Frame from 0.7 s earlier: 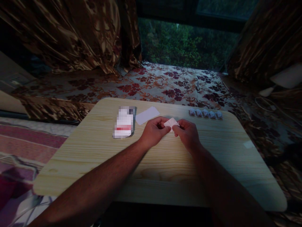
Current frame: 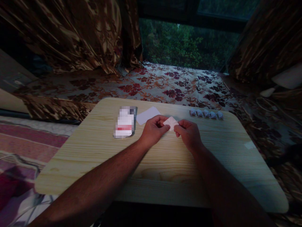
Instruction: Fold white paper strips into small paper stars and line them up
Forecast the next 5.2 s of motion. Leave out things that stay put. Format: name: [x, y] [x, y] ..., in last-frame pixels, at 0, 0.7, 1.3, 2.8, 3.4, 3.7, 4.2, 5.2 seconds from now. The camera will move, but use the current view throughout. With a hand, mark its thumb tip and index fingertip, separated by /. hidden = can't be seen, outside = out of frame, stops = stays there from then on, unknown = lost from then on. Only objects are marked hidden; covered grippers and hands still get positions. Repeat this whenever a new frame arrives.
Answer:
folded white origami paper: [171, 123] [167, 119] [169, 120] [167, 129] [169, 139] [169, 142] [170, 145] [171, 145]
left hand: [172, 127]/[170, 121] [168, 123]/[165, 123] [169, 125]/[168, 123] [170, 129]/[169, 127] [171, 136]/[171, 137] [170, 140]/[171, 140] [170, 142]/[172, 143] [171, 142]/[172, 144]
right hand: [176, 127]/[177, 131] [177, 124]/[179, 122] [172, 129]/[171, 126] [174, 129]/[171, 131] [175, 135]/[173, 135] [174, 138]/[173, 139] stops

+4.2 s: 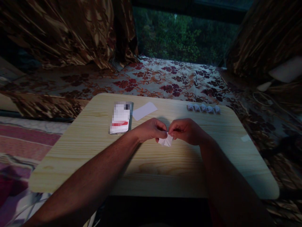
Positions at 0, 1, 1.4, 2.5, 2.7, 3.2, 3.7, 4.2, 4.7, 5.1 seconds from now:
folded white origami paper: [166, 139] [168, 140] [168, 139] [169, 139] [169, 138] [168, 131] stops
left hand: [167, 137]/[168, 138] [167, 137]/[169, 138] [168, 136]/[168, 138] [171, 136]/[170, 138] [170, 136]/[170, 137] [170, 130]/[168, 131] [170, 131]/[168, 132] [168, 130]/[167, 131] stops
right hand: [171, 135]/[170, 135] [171, 134]/[170, 134] [171, 133]/[170, 133] [172, 133]/[171, 131] [172, 132]/[171, 131] [172, 128]/[171, 127] [172, 128]/[171, 129] [171, 126]/[170, 129] stops

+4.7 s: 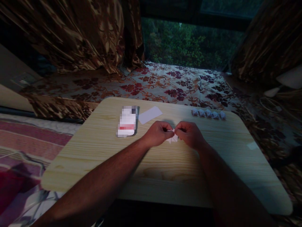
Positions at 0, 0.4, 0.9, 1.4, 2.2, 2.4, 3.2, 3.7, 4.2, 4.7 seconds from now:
folded white origami paper: [173, 136] [173, 136] [172, 134] [172, 131] [170, 124] [170, 124] [172, 123] [169, 119] [170, 120] [171, 122]
left hand: [174, 134]/[172, 135] [175, 133]/[172, 135] [173, 133]/[172, 135] [173, 132]/[172, 133] [173, 127]/[171, 127] [173, 128]/[172, 129] [175, 128]/[173, 127] [171, 123]/[167, 120] [173, 125]/[168, 122] [175, 127]/[171, 124]
right hand: [176, 131]/[176, 134] [176, 131]/[176, 133] [176, 130]/[176, 132] [175, 129]/[176, 131] [175, 128]/[176, 130] [175, 128]/[176, 131] [177, 127]/[178, 130] [178, 125]/[179, 124] [175, 126]/[175, 124] [176, 126]/[176, 126]

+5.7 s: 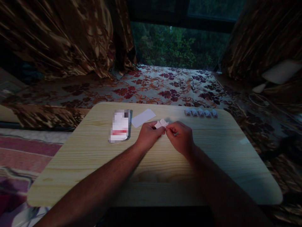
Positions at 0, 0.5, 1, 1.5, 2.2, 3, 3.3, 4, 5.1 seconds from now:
left hand: [165, 129]/[163, 132] [164, 129]/[163, 131] [165, 127]/[164, 131] [163, 126]/[163, 130] [164, 126]/[164, 129] [165, 127]/[164, 131] [165, 127]/[163, 131] [166, 128]/[163, 130] [165, 127]/[164, 120]

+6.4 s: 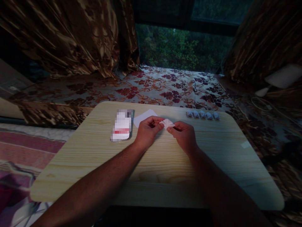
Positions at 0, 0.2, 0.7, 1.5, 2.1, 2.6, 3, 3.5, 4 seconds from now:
folded white origami paper: [167, 124] [167, 125] [163, 120] [167, 123] [171, 123] [166, 123] [167, 126] [168, 129] [168, 131]
left hand: [165, 125]/[164, 121] [165, 125]/[164, 122] [160, 121]/[160, 120] [165, 126]/[166, 124] [159, 122]/[162, 117] [165, 127]/[163, 123] [166, 127]/[165, 122] [167, 128]/[166, 126] [166, 129]/[166, 127]
right hand: [168, 128]/[170, 130] [168, 128]/[171, 131] [177, 121]/[175, 132] [166, 128]/[167, 125] [175, 124]/[173, 127] [170, 129]/[171, 117] [171, 128]/[170, 127] stops

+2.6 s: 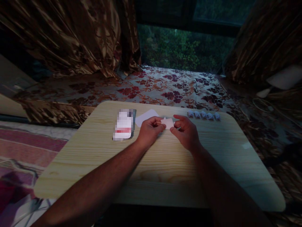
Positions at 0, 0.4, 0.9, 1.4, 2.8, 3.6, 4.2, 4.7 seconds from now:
folded white origami paper: [168, 123] [169, 125] [169, 128] [169, 130] [169, 130] [170, 130] [169, 131] [169, 133]
right hand: [171, 129]/[173, 117] [173, 127]/[172, 127] [174, 128]/[173, 128] [174, 129]/[171, 128] [174, 129]/[170, 126] [174, 129]/[173, 128] [173, 129]/[172, 128] [174, 130]/[172, 131]

